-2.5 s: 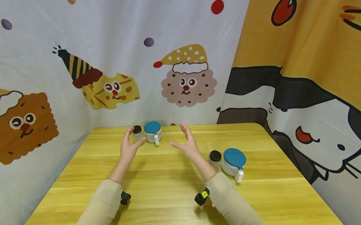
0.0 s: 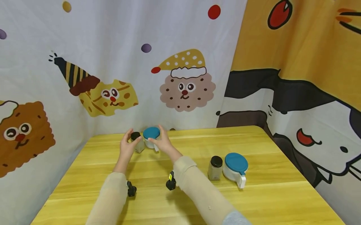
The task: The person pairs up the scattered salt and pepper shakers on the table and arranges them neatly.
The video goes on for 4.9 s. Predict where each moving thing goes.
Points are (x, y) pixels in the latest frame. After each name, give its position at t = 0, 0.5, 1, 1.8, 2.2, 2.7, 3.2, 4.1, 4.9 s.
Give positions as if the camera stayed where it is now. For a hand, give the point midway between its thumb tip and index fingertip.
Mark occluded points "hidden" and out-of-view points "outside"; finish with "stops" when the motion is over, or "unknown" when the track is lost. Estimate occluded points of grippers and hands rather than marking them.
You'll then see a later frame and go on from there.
right hand: (154, 131) (152, 131) (153, 135) (154, 136) (155, 136) (156, 137) (155, 139) (155, 138) (158, 136)

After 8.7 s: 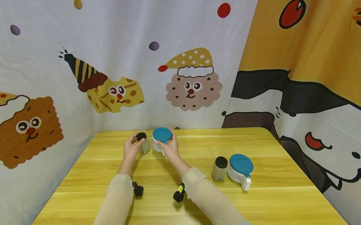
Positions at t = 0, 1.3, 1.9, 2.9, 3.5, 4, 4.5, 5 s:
glass shaker with black cap: (143, 143) (146, 144) (148, 145) (153, 149) (155, 151) (157, 153) (158, 155) (159, 157)
white seasoning pot with blue lid: (162, 139) (165, 141) (167, 144) (171, 149) (174, 151) (177, 152) (180, 154) (183, 157)
left hand: (141, 135) (144, 136) (147, 139) (151, 143) (154, 145) (156, 146) (157, 148) (159, 150)
right hand: (165, 135) (169, 137) (170, 141) (174, 145) (177, 148) (181, 149) (183, 152) (186, 154)

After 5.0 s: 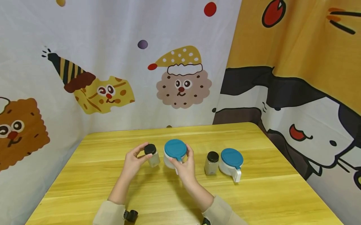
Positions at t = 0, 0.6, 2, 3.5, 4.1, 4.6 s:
glass shaker with black cap: (152, 155) (154, 158) (154, 164) (153, 168) stops
white seasoning pot with blue lid: (175, 154) (177, 158) (175, 166) (173, 169) stops
left hand: (151, 148) (153, 151) (154, 157) (153, 161) stops
right hand: (179, 151) (180, 154) (179, 163) (177, 166) stops

